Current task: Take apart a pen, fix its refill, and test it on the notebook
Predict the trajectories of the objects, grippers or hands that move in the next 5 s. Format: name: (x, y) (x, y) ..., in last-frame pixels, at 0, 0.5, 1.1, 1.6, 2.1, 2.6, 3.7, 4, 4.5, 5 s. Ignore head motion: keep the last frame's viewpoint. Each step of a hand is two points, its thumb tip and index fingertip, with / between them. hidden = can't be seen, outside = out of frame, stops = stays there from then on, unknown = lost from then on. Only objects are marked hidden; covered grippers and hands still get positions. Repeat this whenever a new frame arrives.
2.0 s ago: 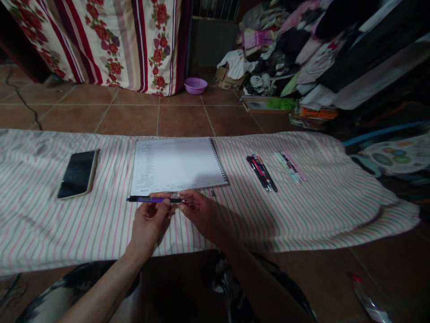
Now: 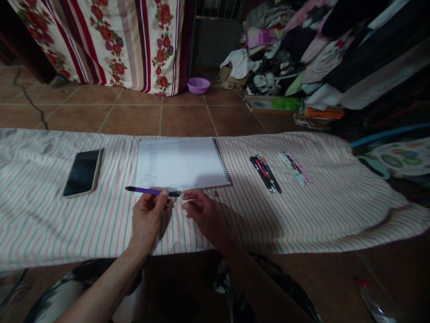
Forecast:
purple pen barrel: (147, 191) (151, 193) (159, 195) (162, 194) (166, 194) (166, 194) (170, 204) (174, 207) stops
black pen grip section with refill: (174, 194) (177, 195) (183, 197) (185, 195) (187, 194) (187, 195) (189, 197) stops
left hand: (171, 190)/(166, 194) (176, 191)/(171, 194) (179, 195)/(177, 198) (178, 194)/(176, 195) (172, 192)/(170, 192) (172, 194)/(169, 195) (179, 207)/(176, 203) (179, 211)/(182, 203) (177, 209)/(181, 210) (177, 209)/(176, 211)
right hand: (184, 205)/(183, 196) (181, 203)/(182, 194) (183, 199)/(183, 196) (187, 195)/(188, 195) (190, 194)/(191, 196) (190, 194)/(191, 197) (192, 192)/(195, 198) (189, 194)/(190, 198) stops

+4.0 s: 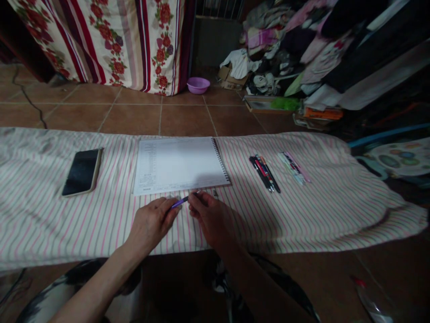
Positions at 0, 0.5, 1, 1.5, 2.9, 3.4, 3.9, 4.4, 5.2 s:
left hand: (179, 210)/(182, 203) (177, 208)/(181, 209) (176, 208)/(176, 210) (176, 207)/(176, 212) (174, 207)/(174, 213) (170, 207)/(170, 212) (169, 207)/(170, 213) (168, 208)/(167, 215) (166, 209)/(166, 216)
right hand: (189, 194)/(190, 198) (188, 196)/(187, 197) (187, 196)/(188, 199) (186, 197)/(188, 195) (185, 198)/(186, 197) (182, 197)/(184, 198) (181, 198)/(184, 200) stops

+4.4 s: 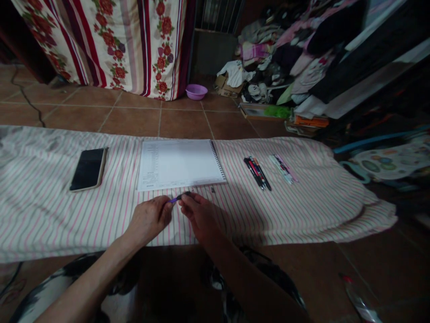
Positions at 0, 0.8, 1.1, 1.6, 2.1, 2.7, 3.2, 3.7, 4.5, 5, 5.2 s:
black pen grip section with refill: (183, 196) (182, 196) (182, 197) (182, 196) (182, 194) (183, 197) (182, 195) (183, 194) (188, 194) stops

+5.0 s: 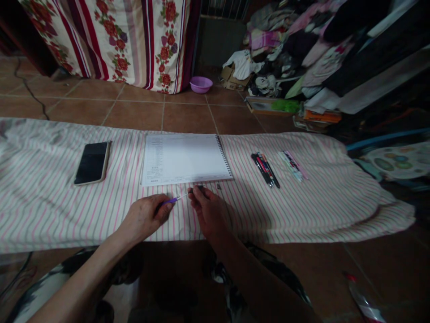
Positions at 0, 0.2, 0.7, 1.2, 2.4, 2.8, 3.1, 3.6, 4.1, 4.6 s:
purple pen barrel: (169, 202) (169, 201) (167, 200) (163, 200) (160, 200) (159, 200) (157, 198) (155, 199) (153, 198) (151, 197)
left hand: (171, 204)/(171, 208) (170, 204)/(171, 208) (167, 203)/(168, 205) (164, 203)/(166, 201) (159, 202)/(161, 196) (158, 202)/(159, 197) (155, 202)/(156, 196) (154, 200)/(154, 195) (151, 201)/(153, 195) (150, 199)/(152, 196)

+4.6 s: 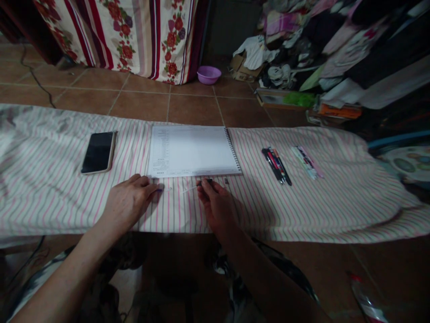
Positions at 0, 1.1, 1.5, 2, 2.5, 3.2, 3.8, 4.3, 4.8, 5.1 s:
left hand: (156, 191)/(158, 188) (151, 191)/(155, 189) (154, 191)/(158, 186) (151, 190)/(157, 189) (148, 189)/(156, 189) (148, 187)/(155, 186) (150, 189)/(157, 186) (150, 189)/(158, 184) stops

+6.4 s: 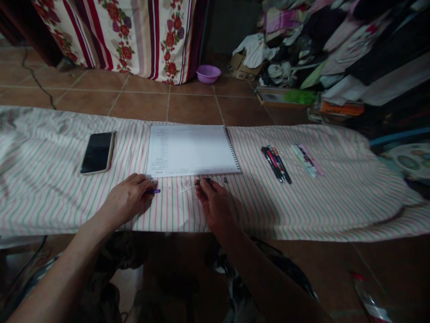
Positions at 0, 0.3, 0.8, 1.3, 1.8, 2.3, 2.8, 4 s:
left hand: (150, 193)/(155, 191) (150, 191)/(155, 188) (153, 193)/(156, 188) (171, 183)/(173, 184) (161, 175)/(163, 177) (171, 183)/(175, 184) (175, 184)/(178, 186) (190, 189)/(192, 188)

